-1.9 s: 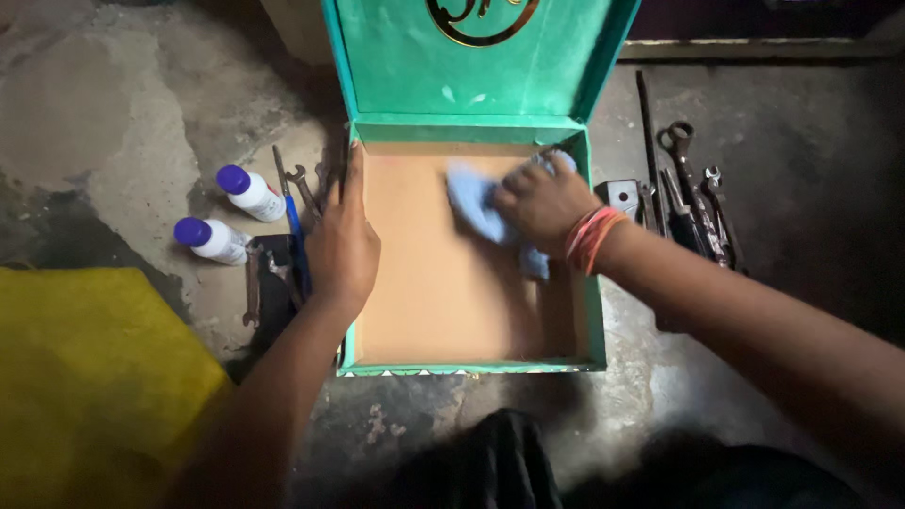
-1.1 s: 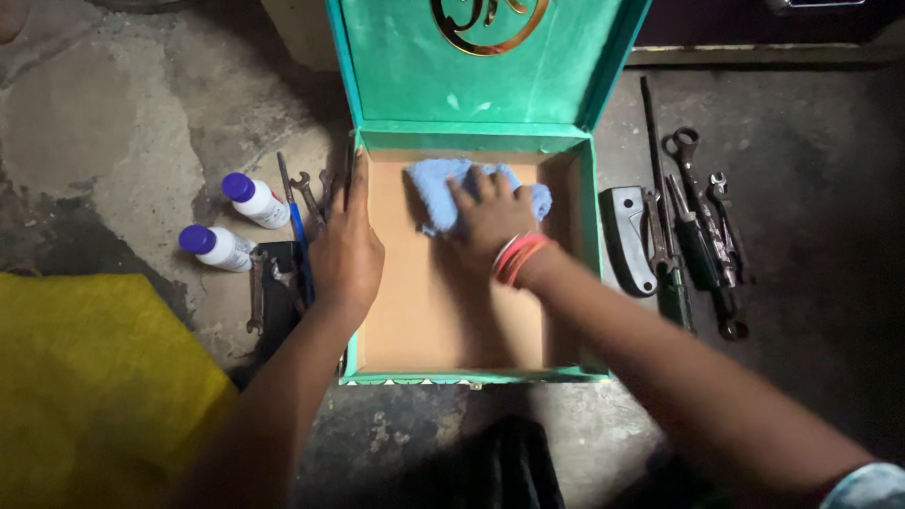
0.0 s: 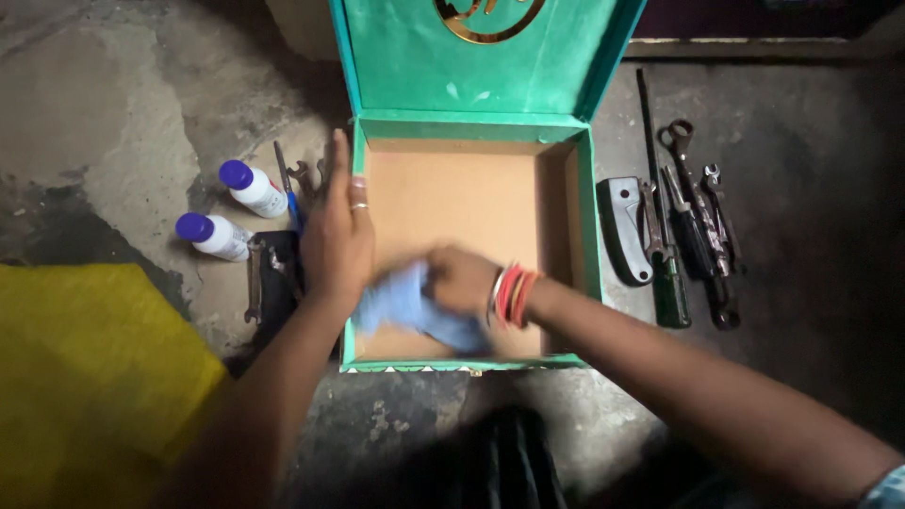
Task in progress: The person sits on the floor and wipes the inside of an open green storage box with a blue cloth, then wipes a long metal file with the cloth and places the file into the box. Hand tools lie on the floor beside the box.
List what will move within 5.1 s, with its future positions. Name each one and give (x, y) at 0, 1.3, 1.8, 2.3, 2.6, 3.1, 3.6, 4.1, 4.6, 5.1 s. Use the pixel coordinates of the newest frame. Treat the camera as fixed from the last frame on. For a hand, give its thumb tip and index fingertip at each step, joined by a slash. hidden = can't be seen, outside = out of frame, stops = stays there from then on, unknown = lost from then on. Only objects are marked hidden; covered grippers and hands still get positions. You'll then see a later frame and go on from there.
blue cloth: (410, 304) (374, 230) (415, 351) (408, 275) (464, 331) (530, 164) (551, 349) (544, 216) (432, 218) (368, 167)
left hand: (361, 174)/(336, 121) (324, 170)/(348, 177) (365, 195)/(357, 173) (365, 195)/(354, 171) (366, 194)/(356, 171) (365, 197)/(355, 174) (368, 196)/(355, 173) (368, 202)/(354, 177) (367, 189)/(359, 181) (348, 185)/(359, 214)
right hand: (429, 289)/(407, 280) (365, 265)/(361, 215) (443, 340)/(414, 332) (423, 317)/(396, 288) (505, 362)/(474, 357) (556, 201)/(560, 199) (565, 333)/(569, 327) (563, 203)/(565, 183) (457, 273)/(437, 231) (377, 198)/(381, 156)

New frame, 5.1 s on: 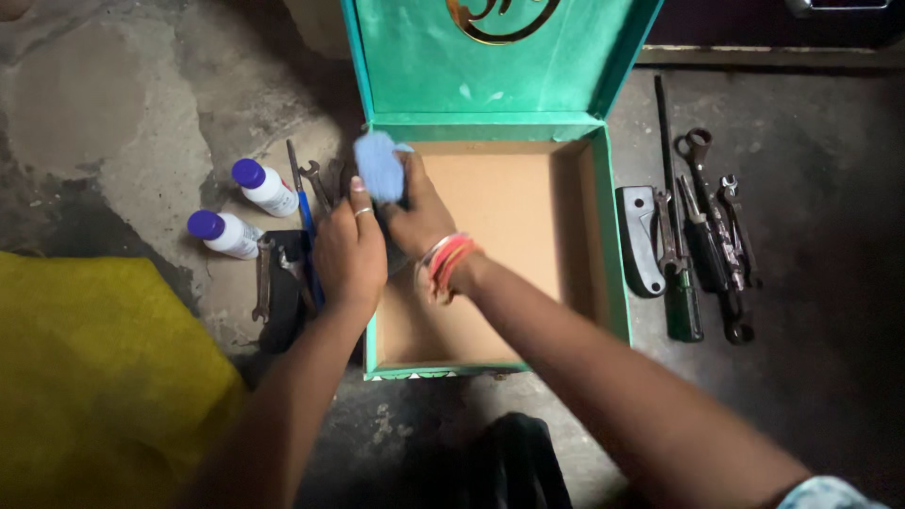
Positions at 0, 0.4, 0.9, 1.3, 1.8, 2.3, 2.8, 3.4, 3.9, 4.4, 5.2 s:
blue cloth: (379, 167) (421, 305) (394, 244) (424, 331) (504, 166) (407, 326) (407, 281) (446, 224) (417, 216) (417, 226) (412, 218)
green storage box with hinged lid: (489, 184) (490, 184) (489, 185) (487, 180) (489, 181) (488, 184) (486, 181) (483, 160) stops
left hand: (359, 185)/(368, 213) (345, 182)/(361, 188) (341, 181)/(363, 187) (380, 198)/(363, 176) (379, 198)/(366, 176) (377, 201)/(367, 181) (379, 198)/(366, 179) (376, 232)/(357, 183) (377, 238)/(356, 183) (373, 212)/(361, 185) (367, 213)/(363, 186)
right hand: (387, 198)/(393, 156) (444, 270)/(416, 264) (385, 254)/(393, 236) (439, 360)/(423, 323) (508, 204)/(516, 161) (425, 333)/(420, 310) (435, 305)/(407, 254) (485, 193)/(497, 192) (437, 254)/(442, 233) (450, 247)/(454, 233) (430, 255)/(435, 247)

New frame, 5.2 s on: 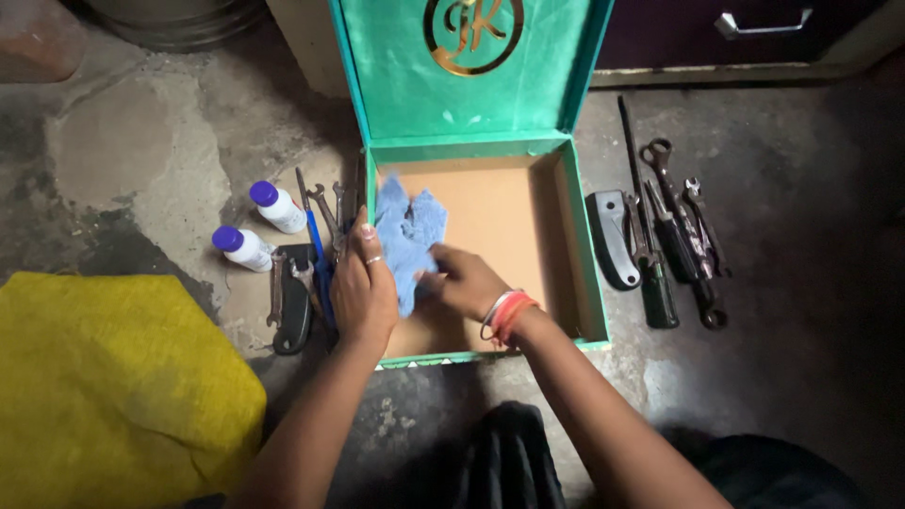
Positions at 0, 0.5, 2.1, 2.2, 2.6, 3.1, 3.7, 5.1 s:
blue cloth: (410, 236) (403, 224) (507, 210) (613, 98) (453, 318) (465, 252) (495, 172) (540, 295)
left hand: (368, 229)/(364, 207) (367, 229)/(364, 209) (377, 241)/(362, 212) (379, 247)/(362, 212) (377, 251)/(361, 211) stops
right hand: (429, 269)/(433, 262) (455, 271)/(456, 249) (595, 190)/(591, 179) (676, 150)/(686, 140) (505, 286)/(492, 276) (517, 287)/(507, 278) (585, 236)/(581, 220) (530, 236)/(544, 240)

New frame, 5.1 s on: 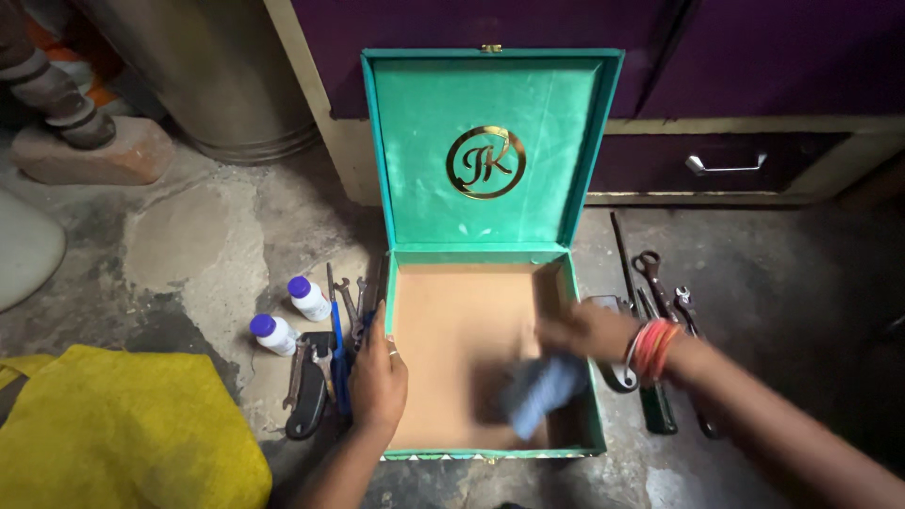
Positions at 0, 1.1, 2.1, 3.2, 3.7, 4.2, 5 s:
blue cloth: (544, 392) (449, 380) (563, 209) (430, 319) (434, 287) (456, 290) (488, 343)
right hand: (535, 333)/(549, 336) (485, 377)/(475, 373) (639, 215)/(633, 211) (439, 367)/(439, 340) (452, 326)/(439, 282) (478, 316)/(465, 288) (506, 352)/(505, 332)

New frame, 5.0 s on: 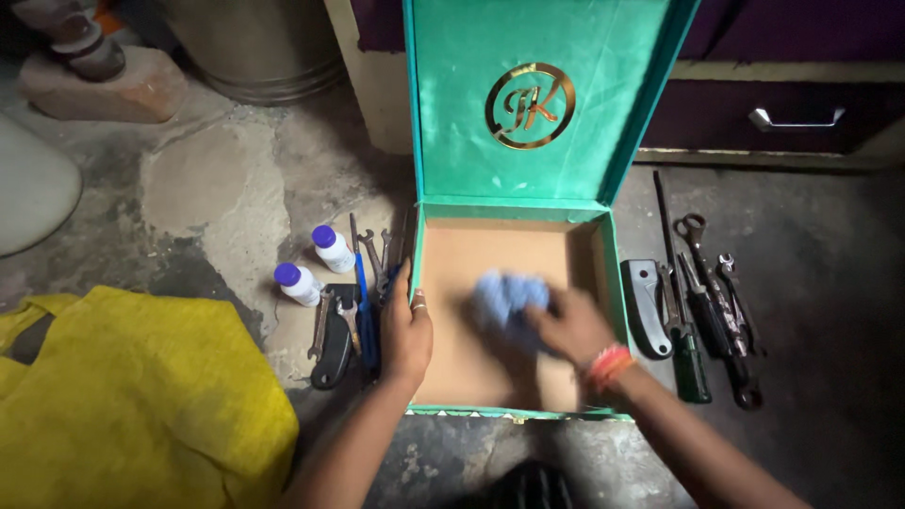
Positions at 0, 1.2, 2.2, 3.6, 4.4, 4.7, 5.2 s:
blue cloth: (511, 303) (434, 305) (599, 372) (560, 279) (519, 249) (543, 335) (542, 241)
right hand: (529, 312)/(528, 292) (436, 364)/(435, 333) (581, 384)/(588, 379) (566, 305)/(563, 275) (543, 273)/(550, 237) (563, 366)/(555, 337) (542, 279)/(551, 235)

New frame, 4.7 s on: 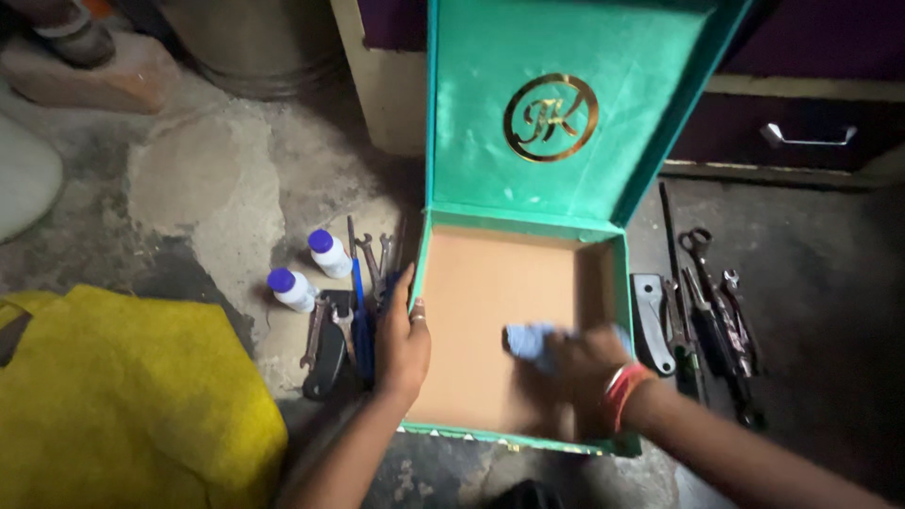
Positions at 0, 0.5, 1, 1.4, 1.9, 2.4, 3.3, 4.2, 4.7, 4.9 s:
blue cloth: (540, 344) (541, 249) (459, 282) (448, 267) (451, 378) (408, 253) (499, 212) (622, 322) (412, 303) (405, 363)
green storage box with hinged lid: (527, 233) (523, 228) (519, 229) (521, 232) (517, 230) (513, 236) stops
left hand: (418, 302)/(409, 266) (417, 301)/(407, 265) (415, 299)/(404, 264) (415, 300)/(405, 267) (413, 293)/(403, 264) (365, 290)/(365, 263) (406, 300)/(396, 268) (404, 287)/(394, 260) (376, 255)/(403, 268) (409, 274)/(407, 252)
right hand: (560, 377)/(552, 346) (540, 287)/(551, 242) (481, 288)/(474, 277) (439, 320)/(432, 281) (456, 342)/(443, 346) (401, 302)/(386, 268) (528, 222)/(522, 207) (602, 377)/(618, 334) (412, 359)/(408, 304) (413, 434)/(405, 383)

